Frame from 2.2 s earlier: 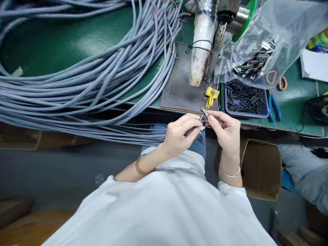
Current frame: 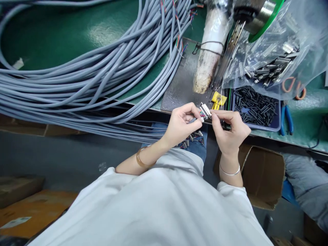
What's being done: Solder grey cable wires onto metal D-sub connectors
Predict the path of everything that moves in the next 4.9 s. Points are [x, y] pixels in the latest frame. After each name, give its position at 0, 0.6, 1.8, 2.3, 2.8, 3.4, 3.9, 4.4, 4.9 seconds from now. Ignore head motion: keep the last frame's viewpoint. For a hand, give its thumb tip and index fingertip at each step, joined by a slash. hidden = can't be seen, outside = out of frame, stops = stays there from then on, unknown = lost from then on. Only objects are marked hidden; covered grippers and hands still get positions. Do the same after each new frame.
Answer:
bunch of grey cables with connectors: [120, 132] [118, 129] [112, 129] [107, 124] stops
left hand: [205, 122]/[198, 121] [142, 135]/[146, 127] [136, 127]/[142, 120] [69, 139]/[51, 124] [101, 135]/[103, 126] [158, 140]/[161, 133] [167, 81]/[166, 70] [168, 55]/[176, 55] [100, 101]/[87, 77]
right hand: [213, 116]/[214, 117] [231, 130]/[233, 132] unknown

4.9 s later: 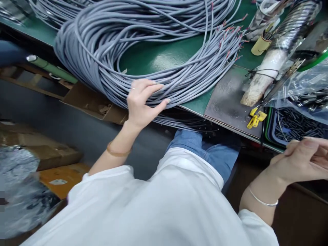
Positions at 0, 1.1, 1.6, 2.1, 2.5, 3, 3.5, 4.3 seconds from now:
grey cable with stripped wires: hidden [166, 70] [149, 126] [149, 135] [156, 133] [149, 123] [159, 126] [170, 128]
thin silver solder wire: hidden hidden [289, 117] [326, 129] [320, 127] [314, 125] [309, 123] [275, 117]
left hand: [168, 101]/[166, 85] [173, 73]/[170, 73] [149, 128]/[147, 133] [204, 166]/[206, 163] [246, 165]/[241, 172] [228, 121]/[229, 121] [241, 130]/[239, 131] [244, 140]/[242, 139]

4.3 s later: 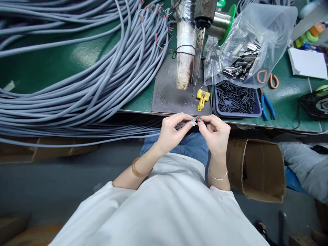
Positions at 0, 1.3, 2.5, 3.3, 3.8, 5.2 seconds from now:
grey cable with stripped wires: [97, 143] [85, 152] [81, 147] [82, 152] [95, 149] [87, 143]
metal D-sub connector: hidden hidden hidden [234, 75] [203, 113] [196, 119]
thin silver solder wire: [212, 92] [207, 93] hidden hidden hidden [237, 89]
left hand: [195, 123]/[195, 122] [193, 124]/[190, 122] [198, 141]/[192, 142] [190, 134]/[185, 135] [202, 121]/[199, 111] [193, 123]/[188, 117]
right hand: [199, 121]/[196, 122] [195, 123]/[195, 127] [232, 72]/[235, 79] [230, 78]/[235, 79] [200, 118]/[202, 113] [214, 129]/[215, 129]

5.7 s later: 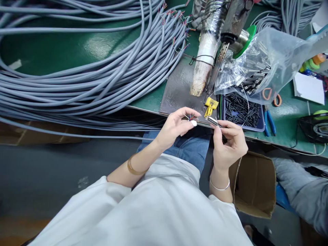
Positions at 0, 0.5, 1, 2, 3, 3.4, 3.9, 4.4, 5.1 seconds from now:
grey cable with stripped wires: [97, 137] [107, 133] [109, 127] [112, 122] [110, 121] [111, 120] [102, 125] [100, 133] [133, 153]
metal D-sub connector: [213, 122] [206, 115] [206, 109] [206, 106] [204, 106] [202, 108] [202, 118] [205, 124] [203, 131]
thin silver solder wire: [248, 106] [250, 105] [255, 103] [256, 102] [252, 102] [250, 102] [250, 104] [247, 111] [248, 120]
left hand: [199, 124]/[198, 117] [201, 117]/[195, 118] [205, 109]/[197, 112] [203, 106]/[197, 111] [200, 109]/[198, 111] [199, 112]/[196, 112] [198, 122]/[199, 116] [201, 131]/[204, 122] [200, 135]/[201, 125]
right hand: [214, 129]/[216, 130] [208, 126]/[209, 128] [207, 119]/[208, 122] [207, 114]/[207, 117] [206, 113]/[206, 116] [204, 117]/[204, 118] [208, 122]/[209, 125] [205, 130]/[204, 130] [199, 132]/[198, 132]

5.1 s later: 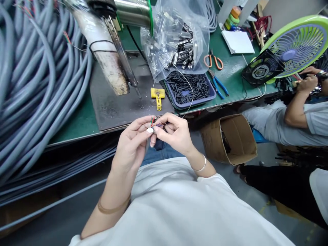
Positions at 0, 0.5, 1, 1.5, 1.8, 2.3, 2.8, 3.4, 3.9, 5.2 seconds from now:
grey cable with stripped wires: [61, 200] [43, 199] outside [4, 205] [6, 203] [1, 202] [10, 195] [5, 187] outside [10, 192]
metal D-sub connector: [158, 124] [156, 127] [151, 122] [153, 118] [154, 116] [148, 115] [149, 113] [146, 101] [143, 97] [142, 106]
thin silver solder wire: [192, 92] [193, 91] [179, 86] [185, 80] [184, 81] [180, 82] [182, 79] [178, 77] [177, 75] [181, 79]
left hand: [155, 130]/[153, 119] [153, 127]/[147, 128] [144, 124]/[140, 125] [151, 121]/[147, 124] [155, 122]/[148, 123] [143, 118]/[138, 122] [146, 116]/[140, 120] [140, 104]/[136, 110] [137, 103]/[136, 106] [142, 108]/[136, 115]
right hand: [152, 128]/[154, 128] [168, 121]/[166, 118] [162, 124]/[165, 125] [162, 120]/[156, 118] [164, 120]/[161, 120] [164, 120]/[164, 119] [160, 117]/[160, 117] [155, 110]/[155, 112] [151, 107]/[150, 108] [157, 116]/[154, 116]

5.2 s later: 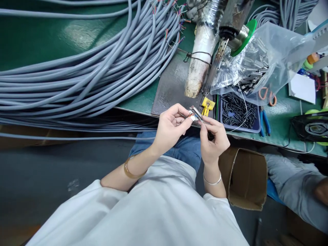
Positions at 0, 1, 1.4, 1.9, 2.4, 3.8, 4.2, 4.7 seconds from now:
grey cable with stripped wires: [95, 138] [99, 128] [99, 127] [98, 125] [93, 127] [91, 140] stops
metal D-sub connector: [197, 114] [199, 108] [199, 108] [200, 107] [201, 114] [203, 127] stops
thin silver solder wire: [246, 109] [247, 105] [247, 104] [248, 104] [245, 107] [240, 113] stops
left hand: [199, 117]/[188, 118] [192, 112]/[191, 114] [193, 112]/[193, 113] [194, 111]/[194, 112] [194, 119]/[194, 119] [198, 138]/[199, 137] [199, 139]/[202, 142] [197, 138]/[200, 140]
right hand: [201, 127]/[201, 127] [201, 118]/[201, 118] [201, 119]/[201, 118] [202, 115]/[203, 115] [207, 122]/[210, 122] [202, 135]/[201, 137] [205, 135]/[205, 136] [205, 133]/[205, 135]

